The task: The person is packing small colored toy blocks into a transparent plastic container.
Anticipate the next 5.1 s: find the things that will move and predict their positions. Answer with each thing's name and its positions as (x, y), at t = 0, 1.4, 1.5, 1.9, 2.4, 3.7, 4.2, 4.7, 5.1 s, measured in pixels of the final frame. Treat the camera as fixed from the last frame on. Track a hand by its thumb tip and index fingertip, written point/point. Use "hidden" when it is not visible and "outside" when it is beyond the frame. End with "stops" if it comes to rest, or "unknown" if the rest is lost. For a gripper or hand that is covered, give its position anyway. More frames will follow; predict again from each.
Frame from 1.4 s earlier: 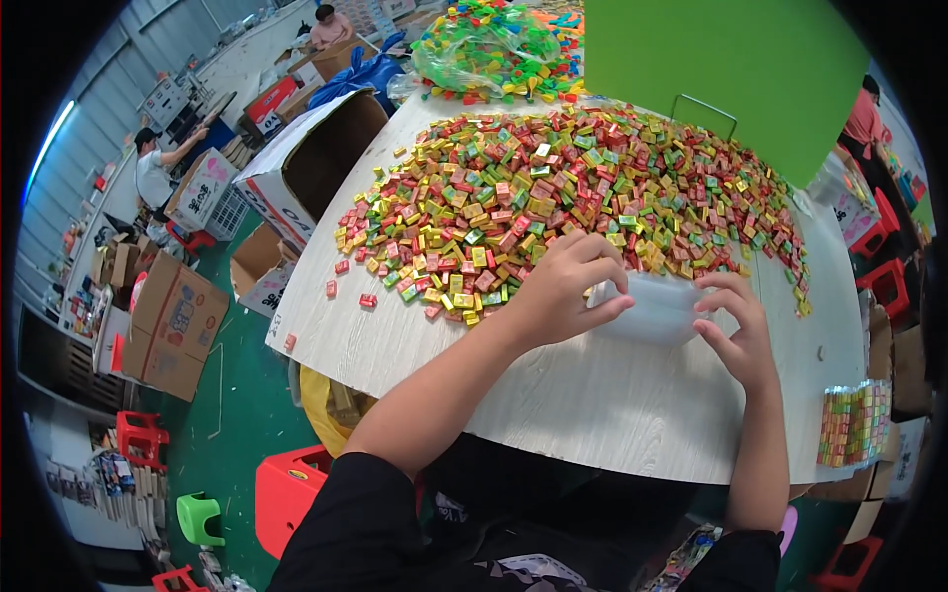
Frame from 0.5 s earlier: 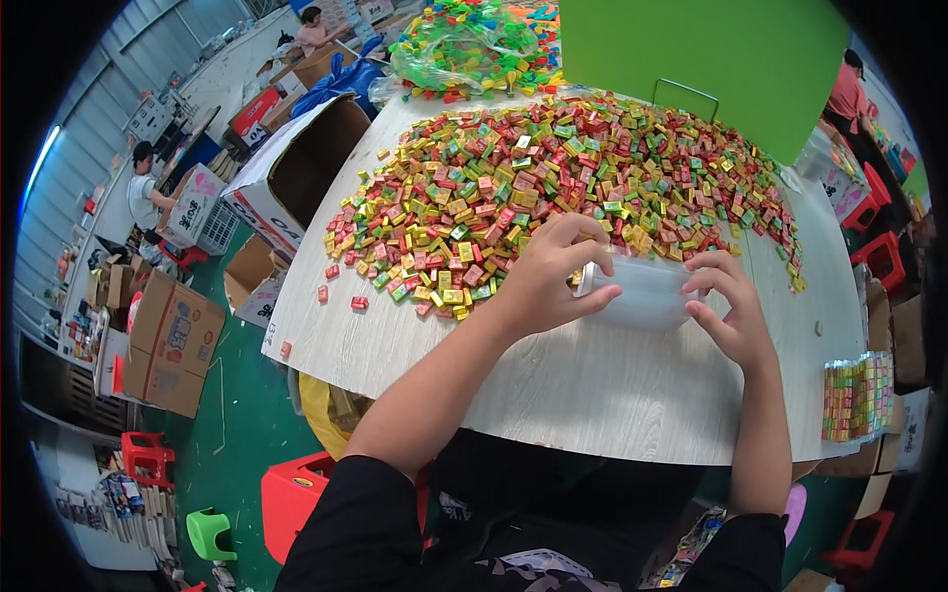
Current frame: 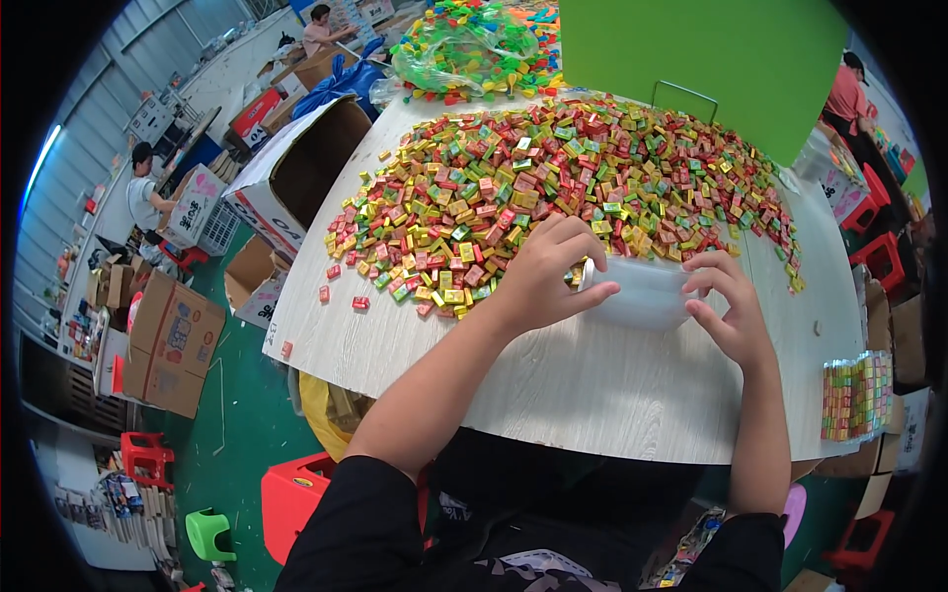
left hand: (609, 288)/(594, 269) (611, 289)/(603, 276) (610, 289)/(601, 277) (607, 287)/(600, 277) (613, 289)/(605, 273) (613, 287)/(608, 278) (593, 264)/(588, 211) (615, 316)/(640, 266) (604, 293)/(629, 265)
right hand: (687, 305)/(690, 292) (688, 305)/(691, 298) (687, 305)/(690, 298) (687, 305)/(690, 297) (689, 305)/(691, 295) (692, 307)/(694, 295) (718, 313)/(752, 222) (653, 318)/(644, 275) (642, 308)/(639, 273)

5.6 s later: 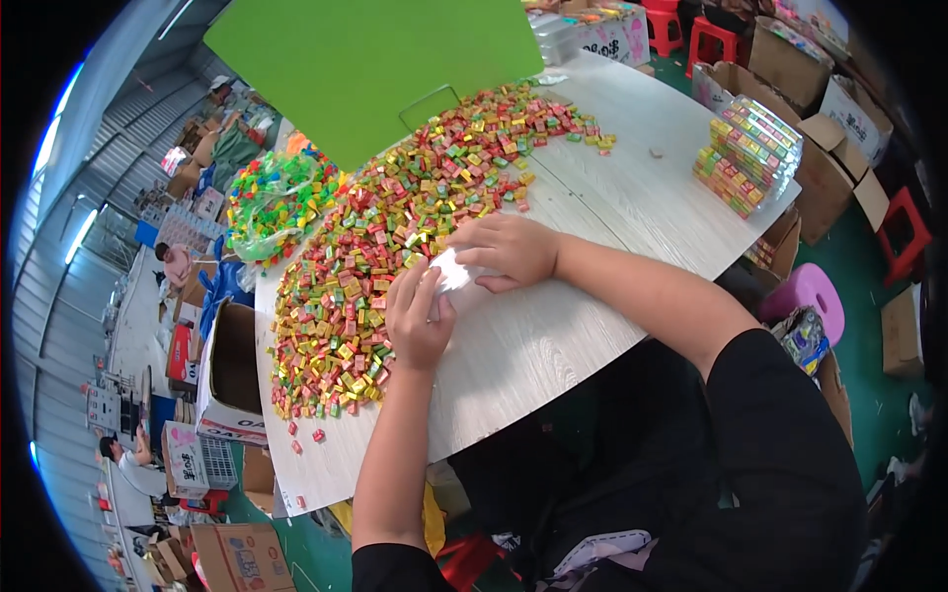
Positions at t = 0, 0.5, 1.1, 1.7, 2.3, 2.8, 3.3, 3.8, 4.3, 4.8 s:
stack of clear plastic trays: (467, 277) (466, 263) (458, 265) (454, 272) (451, 306) (461, 302) (473, 323) stops
left hand: (439, 297)/(435, 270) (442, 285)/(438, 256) (452, 296)/(442, 260) (455, 277)/(425, 254) (439, 271)/(428, 256) (449, 285)/(450, 257) (461, 305)/(476, 277) (462, 304)/(474, 271) (465, 299)/(481, 281) (461, 292)/(481, 273)
right hand: (479, 282)/(456, 262) (482, 267)/(460, 249) (488, 260)/(468, 244) (496, 246)/(483, 222) (490, 308)/(478, 300) (480, 272)/(468, 268) (484, 266)/(479, 267) (486, 264)/(476, 271) (487, 264)/(476, 267) (494, 258)/(477, 263)

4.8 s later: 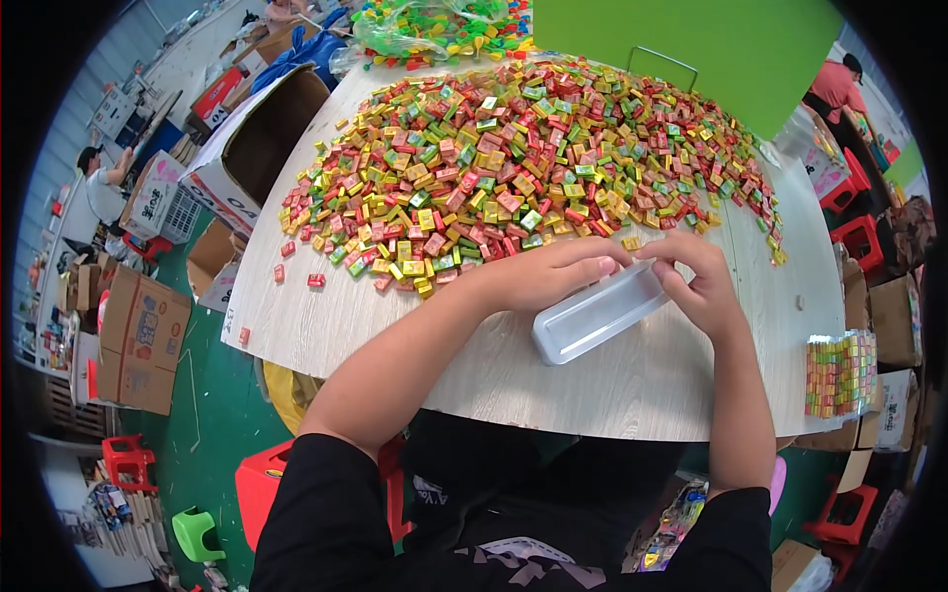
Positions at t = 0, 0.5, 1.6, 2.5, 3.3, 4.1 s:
stack of clear plastic trays: (601, 309) (598, 309) (601, 318) (614, 283) (618, 270) (623, 267)
left hand: (609, 270)/(628, 263) (608, 271)/(626, 264) (560, 327)/(610, 273) (589, 251)/(608, 234) (599, 287)/(609, 239) (594, 277)/(615, 240)
right hand: (659, 268)/(641, 258) (657, 266)/(648, 264) (650, 269)/(645, 265) (665, 247)/(661, 239) (670, 238)/(669, 235) (641, 283)/(648, 239)

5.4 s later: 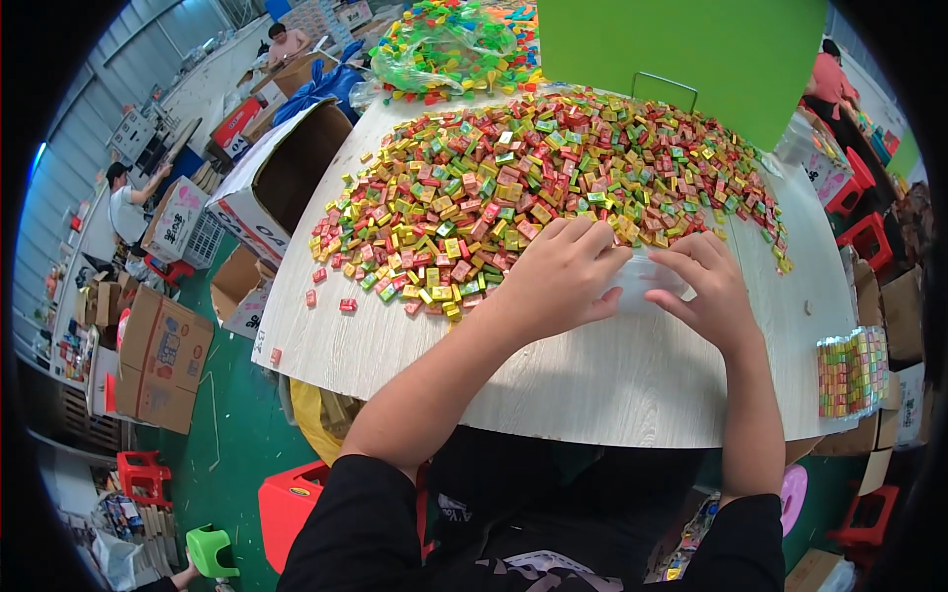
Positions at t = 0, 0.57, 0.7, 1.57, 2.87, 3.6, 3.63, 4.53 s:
left hand: (611, 292)/(623, 258) (610, 291)/(622, 246) (609, 291)/(620, 246) (613, 290)/(614, 241) (617, 291)/(622, 256) (616, 292)/(621, 252) stops

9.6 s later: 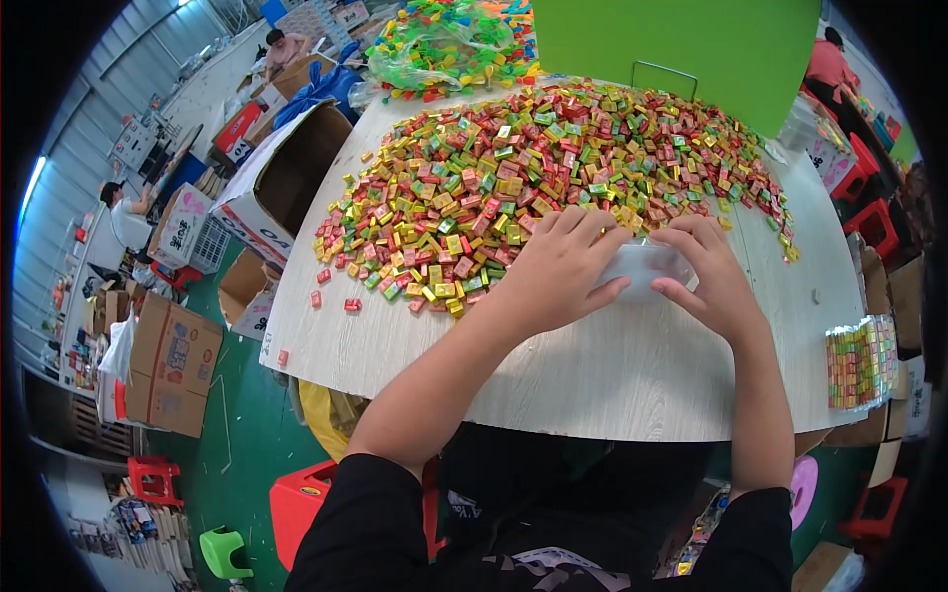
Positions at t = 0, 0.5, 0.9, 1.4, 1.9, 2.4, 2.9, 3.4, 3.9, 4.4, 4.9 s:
stack of clear plastic trays: (638, 272) (637, 272) (637, 273) (639, 272) (639, 273) (639, 272) (638, 278) (631, 283) (628, 284) stops
left hand: (620, 285)/(626, 239) (621, 284)/(629, 239) (621, 285)/(628, 239) (621, 285)/(629, 241) (620, 287)/(629, 241) (620, 289)/(629, 243) (621, 288)/(631, 248) (622, 288)/(627, 250) (623, 284)/(615, 253) (620, 285)/(613, 255) (596, 279)/(598, 247)
right hand: (654, 284)/(658, 239) (653, 285)/(660, 245) (654, 283)/(661, 242) (654, 285)/(661, 244) (656, 284)/(662, 242) (655, 287)/(661, 242) (655, 289)/(662, 248) (643, 302)/(651, 255) (637, 304)/(644, 258) (635, 306)/(642, 257) (622, 305)/(623, 260)

